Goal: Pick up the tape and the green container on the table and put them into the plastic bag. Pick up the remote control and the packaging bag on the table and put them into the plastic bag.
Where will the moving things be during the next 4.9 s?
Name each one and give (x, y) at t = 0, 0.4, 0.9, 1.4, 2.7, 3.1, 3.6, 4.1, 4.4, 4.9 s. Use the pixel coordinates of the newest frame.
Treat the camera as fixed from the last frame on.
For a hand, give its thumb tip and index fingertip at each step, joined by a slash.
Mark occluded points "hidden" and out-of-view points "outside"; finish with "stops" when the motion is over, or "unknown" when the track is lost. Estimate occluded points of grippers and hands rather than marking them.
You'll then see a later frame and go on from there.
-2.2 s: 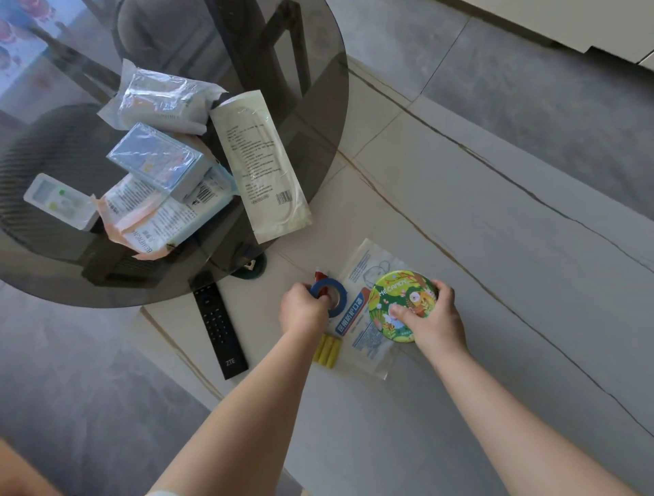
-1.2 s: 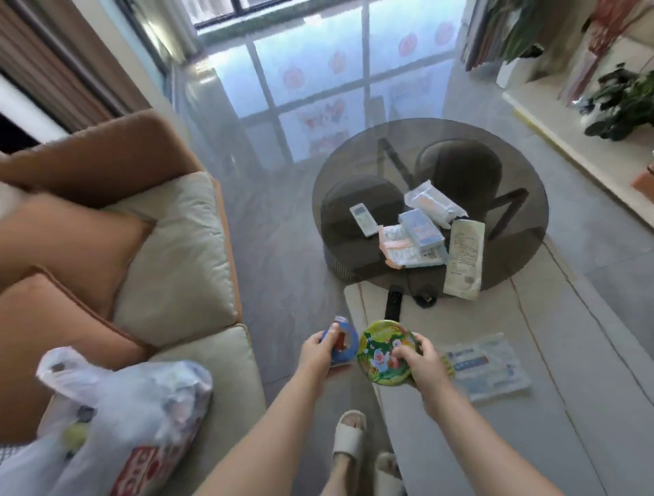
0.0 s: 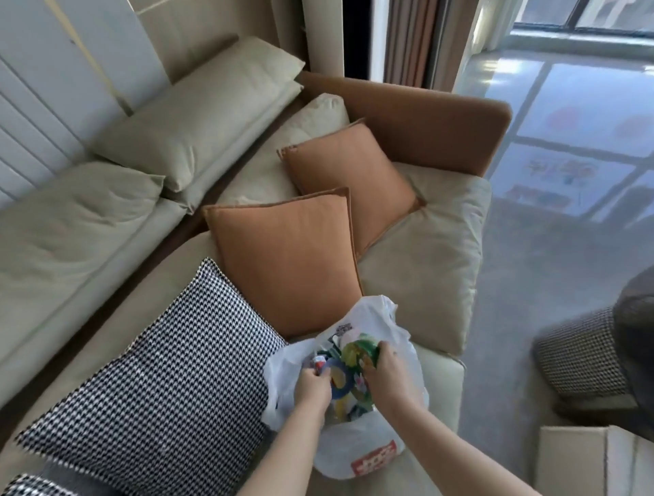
left hand: (324, 365)/(320, 370) (343, 386)/(343, 383) (468, 446)/(466, 440) outside outside outside outside outside outside outside
right hand: (376, 363)/(380, 351) (404, 381)/(392, 362) (520, 458)/(502, 439) outside outside outside outside outside outside outside

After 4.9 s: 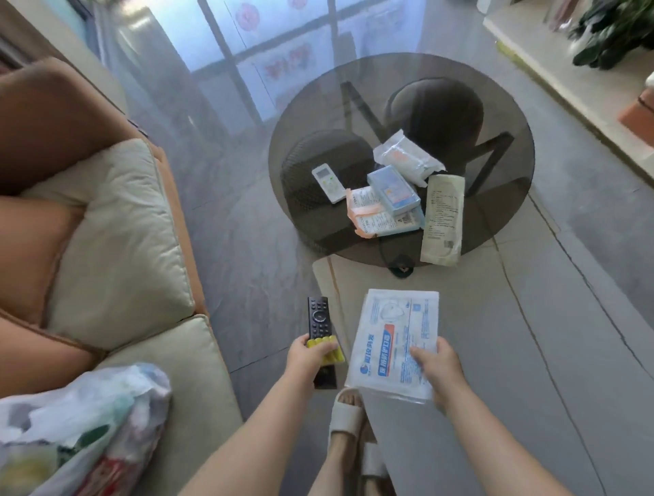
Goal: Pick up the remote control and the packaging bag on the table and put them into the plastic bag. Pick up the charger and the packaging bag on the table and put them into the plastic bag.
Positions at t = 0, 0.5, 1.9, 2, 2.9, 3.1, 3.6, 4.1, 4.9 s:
yellow battery pack: (326, 350) outside outside outside hidden hidden hidden hidden hidden
black remote control: (321, 337) (77, 466) outside outside outside outside hidden hidden hidden
white and blue mask packet: (394, 342) (178, 418) outside outside outside outside outside outside hidden
white plastic shopping bag: (82, 435) (82, 435) (82, 435) (82, 435) (41, 463) (41, 462) (42, 458) (42, 458) hidden
left hand: (338, 342)/(314, 333) (105, 457)/(104, 445) outside outside outside outside outside (117, 374)/(131, 367) (382, 289)/(381, 289)
right hand: (412, 351)/(411, 340) (205, 408)/(216, 372) outside outside outside outside outside (166, 367)/(181, 364) (414, 289)/(425, 285)

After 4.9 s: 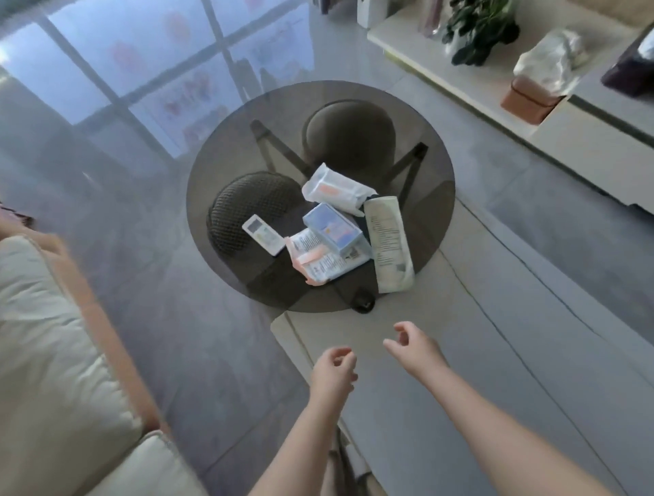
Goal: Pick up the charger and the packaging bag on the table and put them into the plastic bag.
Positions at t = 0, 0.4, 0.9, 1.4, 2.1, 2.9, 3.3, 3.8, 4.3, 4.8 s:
dark green rounded charger: (363, 301) (363, 301) (366, 312) (371, 349) (338, 275) (340, 230) (344, 229) (322, 263) (215, 354) outside
thin black pen: hidden (341, 294) (342, 298) (342, 334) (302, 264) (302, 224) (309, 220) (288, 254) (95, 413) outside
long cream sealed pouch: (388, 244) (388, 244) (388, 244) (388, 244) (385, 242) (394, 250) (394, 255) (389, 260) (268, 350) outside
blue wrapped box: (332, 227) (332, 227) (332, 227) (332, 227) (332, 227) (334, 225) (335, 227) (316, 264) (185, 394) outside
left hand: (351, 354)/(350, 351) (363, 327)/(343, 312) (359, 328)/(351, 313) (373, 348)/(362, 352) (336, 267)/(330, 268) (338, 223)/(317, 234) (347, 222)/(331, 233) (321, 249)/(314, 258) (171, 394)/(186, 389) outside
right hand: (384, 341)/(393, 328) (366, 325)/(381, 304) (374, 328)/(376, 305) (378, 342)/(377, 336) (386, 259)/(394, 250) (379, 270)/(411, 246) (381, 272)/(411, 249) (391, 271)/(407, 252) (288, 375)/(289, 343) outside

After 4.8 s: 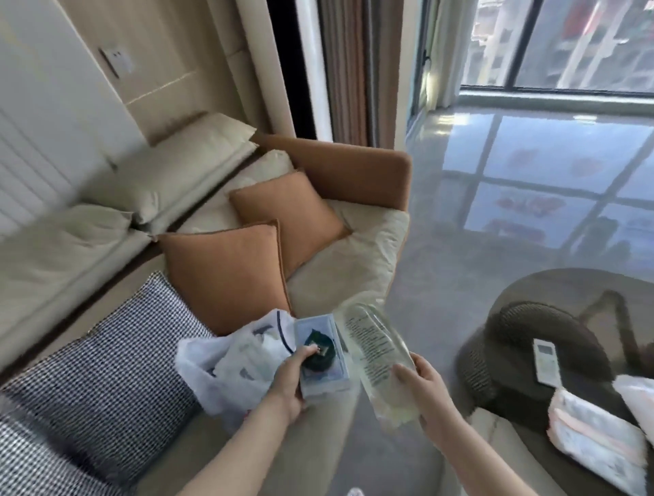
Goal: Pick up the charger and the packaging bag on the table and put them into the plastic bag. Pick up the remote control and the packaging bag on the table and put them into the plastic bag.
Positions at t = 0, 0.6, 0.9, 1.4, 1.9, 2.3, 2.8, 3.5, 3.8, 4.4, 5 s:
dark green rounded charger: (318, 350) (250, 357) (270, 354) (264, 389) (264, 407) (265, 407) (265, 407) (265, 407) hidden hidden hidden
thin black pen: (283, 332) (177, 338) (201, 325) (199, 341) (207, 348) (202, 329) (199, 366) hidden hidden hidden hidden
long cream sealed pouch: (379, 360) (253, 364) (263, 348) (258, 336) (267, 342) (271, 347) (271, 347) (271, 347) hidden hidden hidden
blue wrapped box: (321, 357) (216, 358) (236, 349) (240, 362) (238, 378) (238, 383) (238, 383) (238, 383) hidden hidden hidden
white plastic shopping bag: (243, 368) (243, 368) (243, 368) (243, 368) (243, 368) (259, 372) (255, 376) (259, 372) (261, 361) (261, 361) hidden
left hand: (319, 349)/(326, 351) (204, 340)/(208, 350) (223, 323)/(226, 339) (233, 344)/(229, 355) (231, 361)/(220, 366) (209, 345)/(216, 333) (179, 336)/(179, 347) (177, 333)/(172, 323) (253, 317)/(257, 312) (426, 339)/(417, 341) (562, 367)/(551, 373)
right hand: (394, 370)/(391, 358) (264, 365)/(257, 361) (270, 350)/(265, 343) (265, 330)/(266, 328) (274, 332)/(267, 316) (293, 323)/(290, 315) (265, 302)/(270, 315) (271, 313)/(282, 310) (297, 324)/(301, 325) (468, 356)/(470, 368) (615, 400)/(608, 406)

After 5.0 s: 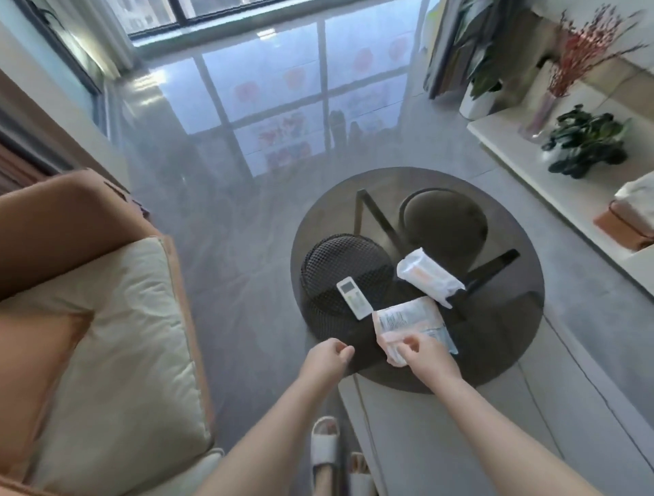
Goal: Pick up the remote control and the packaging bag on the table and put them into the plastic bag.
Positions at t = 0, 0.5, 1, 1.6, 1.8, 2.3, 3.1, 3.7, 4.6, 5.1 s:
white remote control: (355, 298) (355, 298) (355, 291) (379, 282) (394, 287) (380, 294) (369, 311) (324, 336) outside outside
puffy white packet: (429, 276) (429, 276) (429, 276) (427, 274) (422, 275) (388, 300) (356, 310) (306, 338) outside outside
orange-edged printed packet: (414, 329) (414, 329) (414, 329) (414, 329) (414, 329) (414, 329) (407, 331) (372, 338) outside outside
left hand: (351, 346)/(350, 354) (358, 304)/(347, 307) (370, 298)/(338, 281) (385, 283)/(383, 285) (402, 288)/(404, 289) (385, 291)/(387, 292) (376, 308)/(344, 295) (330, 334)/(275, 337) outside outside
right hand: (399, 340)/(399, 343) (402, 332)/(406, 325) (401, 322)/(414, 309) (438, 291)/(443, 294) (427, 295)/(428, 298) (397, 320)/(400, 317) (416, 333)/(439, 333) (381, 352)/(391, 343) outside outside

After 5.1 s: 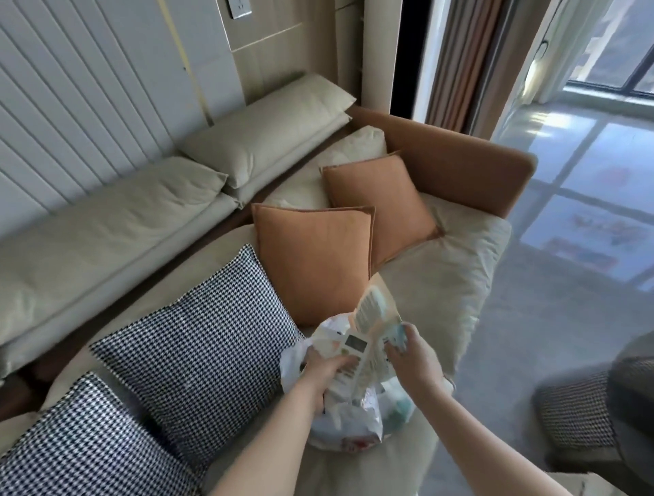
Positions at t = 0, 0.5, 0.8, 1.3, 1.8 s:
white remote control: (347, 358) (328, 354) (321, 352) (311, 363) (327, 360)
puffy white packet: (335, 373) (338, 374) (319, 373) (305, 379) (315, 373)
orange-edged printed packet: (375, 329) (370, 324) (349, 331) (347, 345) (366, 345)
left hand: (359, 358)/(343, 356) (339, 335)/(322, 358) (321, 344)/(305, 357) (314, 352)/(305, 367) (327, 360)/(312, 363)
right hand: (390, 343)/(398, 322) (387, 334)/(390, 305) (364, 338)/(372, 307) (376, 359)/(373, 320) (369, 369)/(356, 344)

